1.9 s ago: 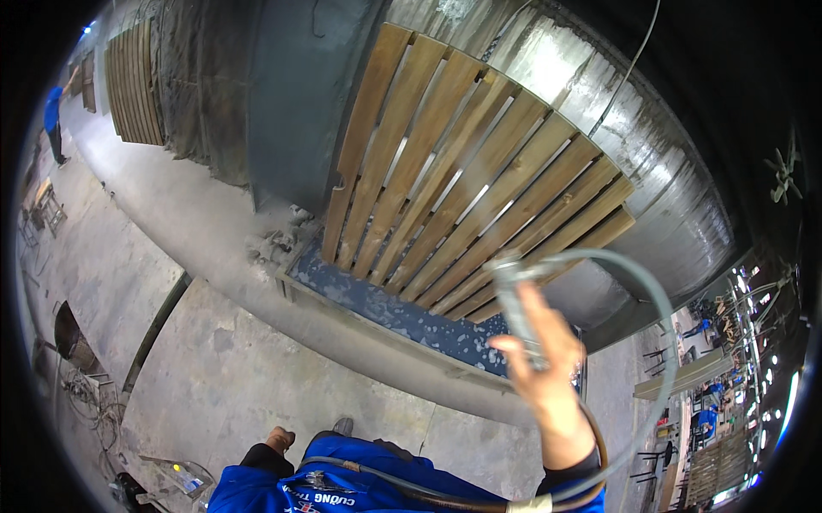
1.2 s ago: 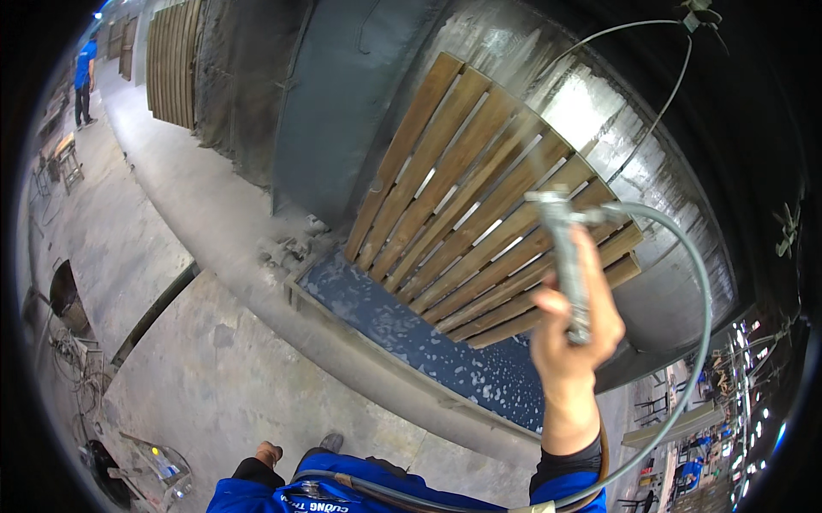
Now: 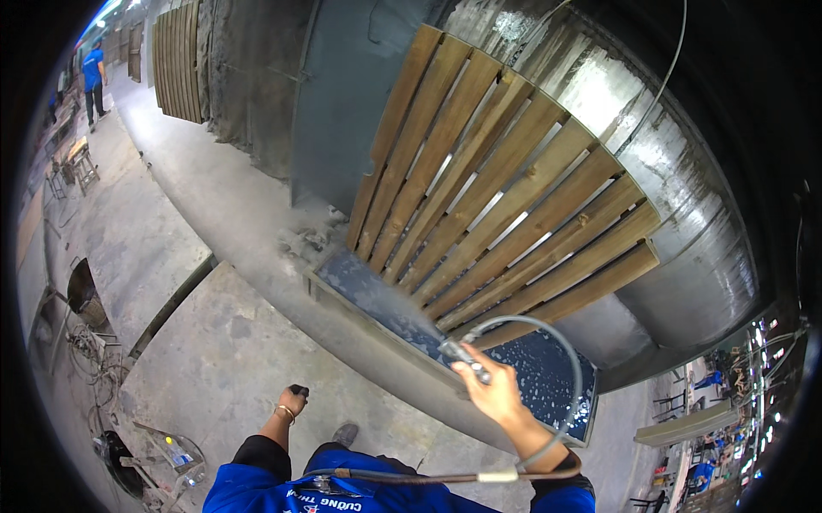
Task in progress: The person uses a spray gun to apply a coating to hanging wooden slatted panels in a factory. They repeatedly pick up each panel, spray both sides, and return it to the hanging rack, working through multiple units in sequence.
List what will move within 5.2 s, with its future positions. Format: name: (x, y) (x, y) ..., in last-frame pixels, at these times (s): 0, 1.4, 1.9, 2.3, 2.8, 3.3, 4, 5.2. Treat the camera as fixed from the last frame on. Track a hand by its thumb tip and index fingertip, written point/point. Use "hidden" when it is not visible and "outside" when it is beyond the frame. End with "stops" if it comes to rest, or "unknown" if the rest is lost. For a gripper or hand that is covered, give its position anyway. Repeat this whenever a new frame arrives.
metal spray gun with hose: (465, 359) (537, 436) (465, 500) outside outside outside outside outside
left hand: (306, 390)/(305, 395) (291, 446)/(288, 450) (369, 400)/(363, 404) (453, 408)/(448, 411) (504, 448)/(492, 449) (541, 493)/(538, 491) (583, 496)/(578, 498) outside
right hand: (455, 370)/(470, 344) (528, 444)/(535, 429) (466, 502)/(456, 503) outside outside outside outside outside

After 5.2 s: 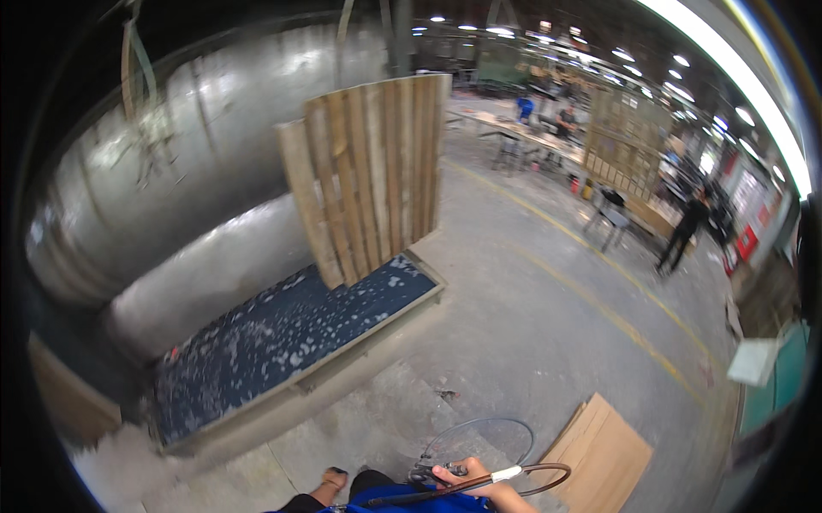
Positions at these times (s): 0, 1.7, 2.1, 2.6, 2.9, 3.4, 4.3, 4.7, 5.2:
metal spray gun with hose: (439, 473) hidden (430, 484) (444, 498) (456, 498) (447, 492) (469, 498) hidden hidden
left hand: (346, 471)/(339, 472) (349, 495)/(346, 498) (331, 499)/(323, 498) (312, 500)/(308, 498) (317, 496)/(316, 496) (319, 494)/(317, 494) (329, 490)/(328, 492) stops
right hand: (432, 470)/(442, 485) (374, 459)/(400, 466) (423, 486)/(439, 497) (432, 497)/(433, 508) (445, 497)/(442, 502) (434, 492)/(442, 501) (457, 496)/(466, 509) unknown

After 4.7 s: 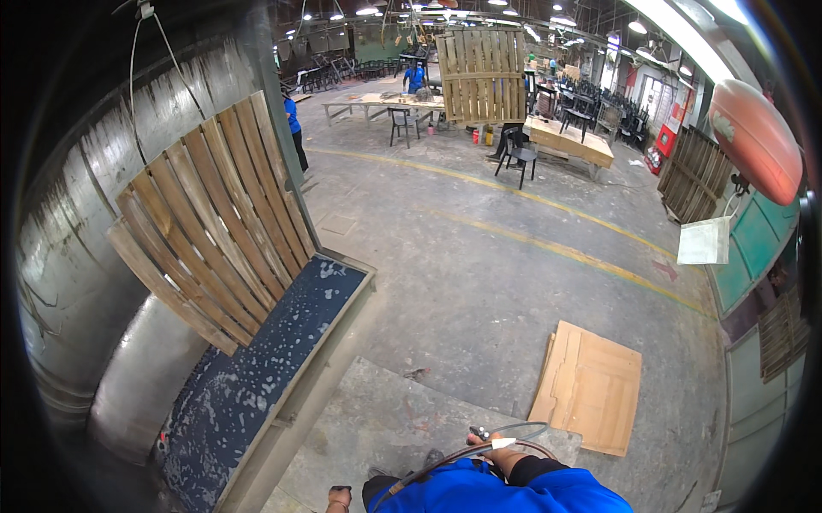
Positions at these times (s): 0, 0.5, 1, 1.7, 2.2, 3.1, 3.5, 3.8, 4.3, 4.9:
metal spray gun with hose: hidden hidden hidden hidden (440, 417) (310, 416) (277, 408) (282, 396) (332, 402) (378, 426)
wooden slatted panel: (221, 224) (221, 224) (221, 224) (221, 224) (221, 224) (221, 224) (221, 224) (153, 246) (184, 224) (186, 228)
left hand: (350, 481)/(354, 486) (349, 486)/(349, 487) (350, 487)/(347, 489) (351, 484)/(351, 487) (339, 469)/(341, 472) (241, 406)/(246, 419) (211, 390)/(211, 389) (168, 343)/(148, 339) (153, 293)/(146, 298) (250, 280)/(205, 268)

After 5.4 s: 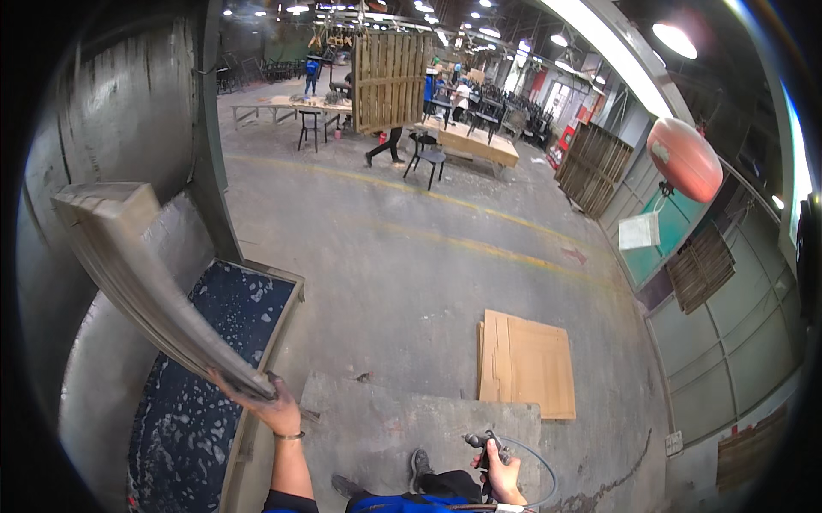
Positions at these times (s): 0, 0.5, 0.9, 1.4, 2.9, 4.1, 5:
metal spray gun with hose: (488, 445) (538, 413) (563, 417) (558, 412) (523, 433) (544, 412) (459, 405)
wooden slatted panel: (154, 295) (138, 340) (142, 361) (161, 383) (183, 466) (132, 416) (99, 345)
left hand: (269, 379)/(216, 371) (255, 408)/(222, 404) (283, 424)/(247, 423) (354, 440)/(308, 434) (639, 406)/(584, 405) (261, 471)/(255, 466) (165, 416)/(182, 410)
right hand: (491, 441)/(481, 451) (539, 410)/(530, 420) (565, 410)/(557, 420) (560, 409)/(553, 419) (531, 420)/(518, 438) (554, 395)/(546, 418) (537, 384)/(455, 407)

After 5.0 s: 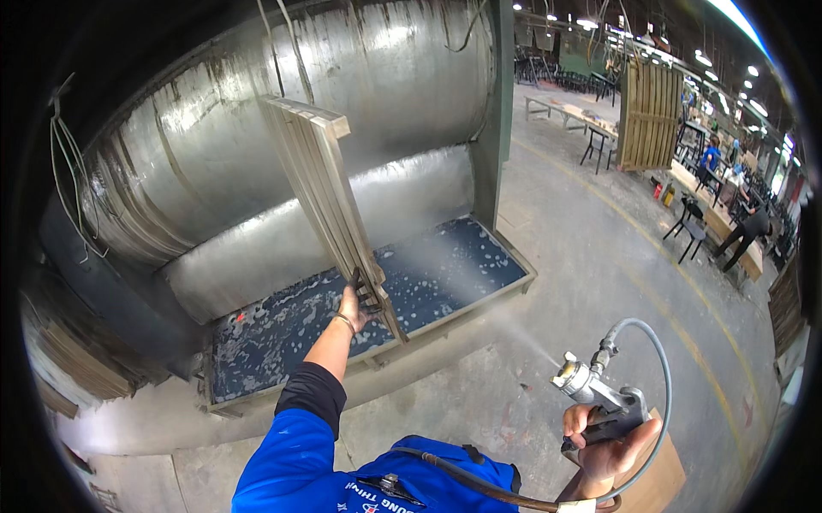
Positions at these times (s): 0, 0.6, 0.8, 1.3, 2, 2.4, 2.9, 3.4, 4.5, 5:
metal spray gun with hose: (601, 400) (580, 413) (575, 443) (575, 387) (611, 239) (489, 257) (476, 293) (526, 231) (416, 214) (417, 308)
wooden slatted panel: (327, 205) (363, 189) (369, 184) (351, 192) (337, 189) (333, 177) (318, 178) (292, 209) (276, 224) (276, 224)
left hand: (354, 270)/(370, 281) (395, 245)/(399, 259) (414, 235)/(410, 252) (391, 222)/(335, 213) (363, 213)/(329, 170) (354, 200)/(325, 163) (352, 196)/(321, 163) (306, 232)/(255, 220) (371, 498)/(361, 502) (349, 474)/(334, 478)
right hand: (665, 431)/(597, 399) (613, 418)/(579, 413) (604, 442)/(574, 445) (584, 385)/(568, 395) (622, 288)/(634, 220) (484, 273)/(500, 251) (476, 296)/(478, 289) (563, 258)/(537, 218) (440, 231)/(429, 209) (412, 312)/(414, 300)

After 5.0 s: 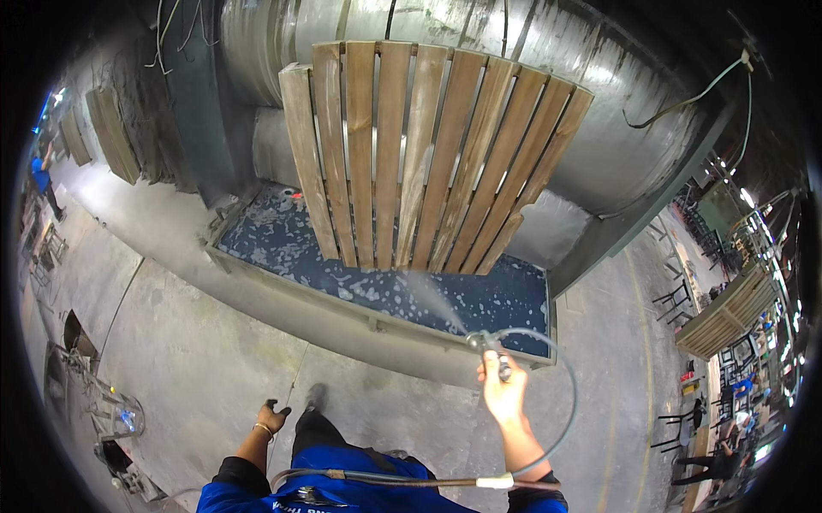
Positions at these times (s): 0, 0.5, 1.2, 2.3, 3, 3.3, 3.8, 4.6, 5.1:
metal spray gun with hose: (491, 350) (397, 287) (230, 200) (236, 200) (209, 42) outside hidden (698, 183) (488, 476)
wooden slatted panel: (421, 160) (421, 160) (421, 160) (421, 160) (421, 160) (421, 160) (421, 160) (337, 151) (301, 190)
left hand: (291, 409)/(274, 400) (250, 384)/(241, 378) (240, 395)/(234, 398) (243, 376)/(242, 382) (227, 417)/(226, 421) (248, 338)/(245, 338) (250, 181)/(251, 185) (190, 148)/(212, 147) (184, 212)/(218, 212)
right hand: (486, 353)/(492, 340) (373, 315)/(418, 283) (109, 298)/(327, 189) (221, 216)/(245, 185) (187, 50)/(230, 33) unknown

